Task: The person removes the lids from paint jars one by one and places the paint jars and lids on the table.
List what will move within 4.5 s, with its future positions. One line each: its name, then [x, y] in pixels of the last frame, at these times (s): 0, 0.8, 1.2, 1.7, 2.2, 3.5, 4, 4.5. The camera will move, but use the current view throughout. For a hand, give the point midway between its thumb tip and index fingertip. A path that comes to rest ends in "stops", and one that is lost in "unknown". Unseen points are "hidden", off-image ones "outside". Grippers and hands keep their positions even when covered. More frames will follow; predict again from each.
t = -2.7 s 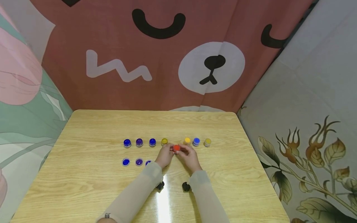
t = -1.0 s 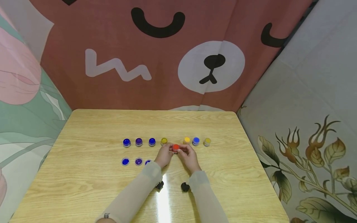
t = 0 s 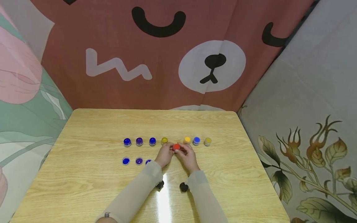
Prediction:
red paint jar: [176, 149] [176, 149] [176, 149] [176, 149] [175, 149] [178, 144] stops
red paint jar lid: [176, 146] [177, 146] [176, 146] [176, 147] [176, 146] [180, 160] [177, 163] [177, 163]
right hand: [178, 147] [180, 147] [180, 147] [178, 148] [178, 148] [182, 156] [178, 159] [179, 160]

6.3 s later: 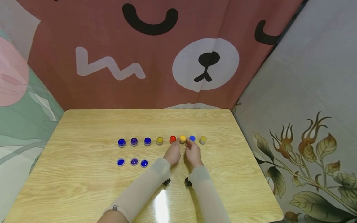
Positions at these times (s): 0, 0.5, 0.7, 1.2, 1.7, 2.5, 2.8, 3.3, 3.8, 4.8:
orange-yellow paint jar with lid: [182, 139] [183, 142] [183, 143] [184, 147] stops

